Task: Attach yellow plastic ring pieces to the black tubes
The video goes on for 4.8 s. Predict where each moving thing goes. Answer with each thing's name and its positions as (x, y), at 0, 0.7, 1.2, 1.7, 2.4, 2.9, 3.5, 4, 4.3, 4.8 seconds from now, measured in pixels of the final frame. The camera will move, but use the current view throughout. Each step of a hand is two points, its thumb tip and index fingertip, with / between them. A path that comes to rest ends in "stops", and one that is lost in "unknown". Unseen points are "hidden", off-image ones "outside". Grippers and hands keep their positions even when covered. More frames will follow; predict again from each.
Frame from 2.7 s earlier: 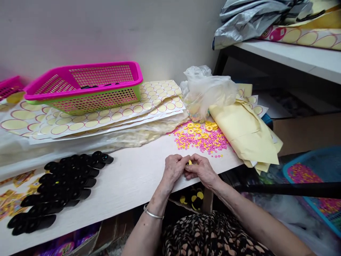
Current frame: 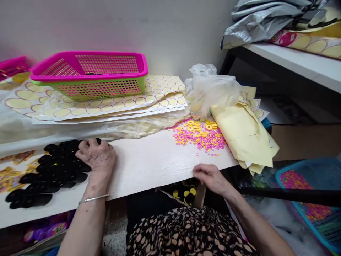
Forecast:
black tube: hidden (156, 153) (173, 154) (175, 155) (175, 155) (176, 155) (175, 157) (173, 157) (175, 155) (175, 155)
left hand: (109, 146)/(107, 148) (158, 155)/(157, 148) (176, 158)/(174, 148) (178, 160)/(177, 152) (180, 159)/(178, 152) (180, 160)/(178, 152) (180, 159)/(180, 156) (177, 158)/(179, 155) stops
right hand: (196, 175)/(194, 178) (193, 149)/(192, 151) (184, 144)/(184, 147) (186, 144)/(184, 147) (188, 157)/(186, 159) (189, 156)/(187, 158) (178, 153)/(177, 157) (177, 154)/(173, 157) (199, 134)/(201, 134) (203, 132)/(204, 132)

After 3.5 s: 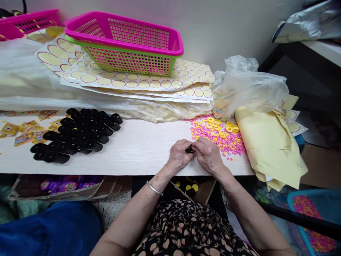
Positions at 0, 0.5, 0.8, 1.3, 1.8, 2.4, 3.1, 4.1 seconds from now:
yellow plastic ring piece: hidden hidden hidden hidden (229, 126) (206, 144) (204, 149) (195, 147)
left hand: (194, 152)/(195, 150) (191, 151)/(194, 149) (191, 152)/(193, 146) (191, 152)/(192, 146) (192, 153)/(193, 145) (192, 153)/(193, 146) (193, 153)/(193, 148) (197, 141)/(194, 148)
right hand: (195, 146)/(192, 150) (193, 147)/(188, 149) (219, 132)/(221, 132) (222, 132)/(223, 132) (226, 129)/(229, 132) (215, 147)/(211, 151) (200, 152)/(202, 149) (189, 151)/(192, 147)

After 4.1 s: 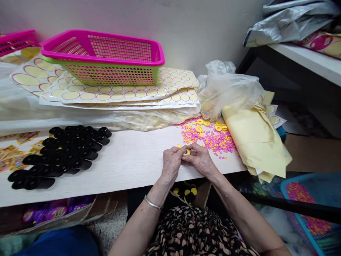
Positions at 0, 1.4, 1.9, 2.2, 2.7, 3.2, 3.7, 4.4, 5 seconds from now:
yellow plastic ring piece: (187, 151) (200, 174) (207, 193) (219, 211) (224, 216) (214, 211) hidden hidden hidden
black tube: hidden hidden hidden hidden hidden hidden (85, 168) (115, 162) (181, 153)
yellow plastic ring piece: hidden (199, 147) (199, 147) (199, 147) (199, 147) (199, 147) (199, 147) (196, 146) (192, 161)
left hand: (189, 146)/(187, 152) (204, 182)/(203, 172) (216, 210)/(215, 188) (228, 236)/(227, 208) (232, 236)/(235, 223) (226, 240)/(222, 218) (96, 164)/(86, 170) (125, 162)/(116, 158) (185, 158)/(182, 152)
right hand: (182, 156)/(185, 152) (201, 158)/(192, 169) (215, 174)/(203, 182) (227, 223)/(208, 202) (226, 232)/(211, 206) (214, 225)/(202, 207) (197, 197)/(190, 194) (196, 148)/(198, 146) (192, 144)/(190, 144)

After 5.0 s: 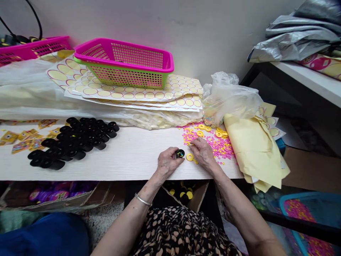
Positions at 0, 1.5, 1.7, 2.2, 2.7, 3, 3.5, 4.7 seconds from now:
yellow plastic ring piece: (191, 157) (191, 157) (191, 157) (191, 157) (191, 157) (191, 157) hidden (183, 152)
right hand: (192, 146)/(190, 146) (199, 146)/(196, 148) (197, 149)/(195, 151) (194, 151)/(193, 153) (193, 150)/(192, 152) (185, 153)/(185, 156) (184, 154)/(181, 155) (182, 156)/(183, 153)

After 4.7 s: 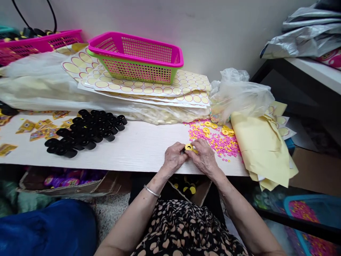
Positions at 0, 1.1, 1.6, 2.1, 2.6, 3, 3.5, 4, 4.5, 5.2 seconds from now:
black tube: (186, 151) (188, 152) (187, 154) (189, 155) (191, 156) (212, 175) (224, 194) (221, 195) (218, 190) hidden
yellow plastic ring piece: (189, 147) (189, 149) (188, 150) (191, 147) (195, 151) (212, 185) (225, 203) (217, 201) (228, 195) (227, 198)
left hand: (188, 154)/(188, 154) (188, 142)/(190, 146) (190, 143)/(189, 149) (193, 141)/(188, 148) (193, 161)/(195, 148) (207, 189)/(212, 167) (224, 214)/(229, 188) (230, 208)/(228, 189) (234, 211)/(238, 189) (231, 221)/(237, 195)
right hand: (188, 150)/(189, 148) (190, 142)/(188, 147) (191, 143)/(188, 147) (186, 146)/(190, 148) (195, 152)/(196, 149) (208, 191)/(213, 170) (227, 207)/(222, 185) (223, 202)/(221, 187) (231, 188)/(223, 183) (242, 231)/(219, 187)

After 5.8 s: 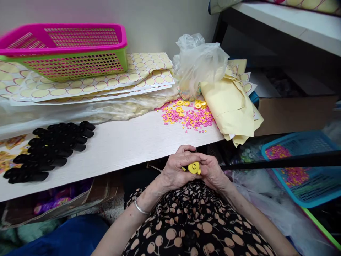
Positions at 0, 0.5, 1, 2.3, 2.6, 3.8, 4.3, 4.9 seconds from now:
black tube: hidden hidden hidden (108, 143) (161, 133) stops
left hand: (206, 179)/(206, 161) (207, 177)/(208, 173) (203, 178)/(200, 172) (124, 141)/(117, 139) (163, 136)/(163, 133) (165, 135)/(166, 133) (167, 136)/(165, 133) (168, 136)/(165, 133)
right hand: (203, 171)/(187, 158) (192, 173)/(186, 161) (187, 172)/(182, 161) (189, 129)/(187, 131) (188, 129)/(186, 131) (166, 131)/(163, 135) (175, 107)/(179, 107) (173, 121)/(174, 123)

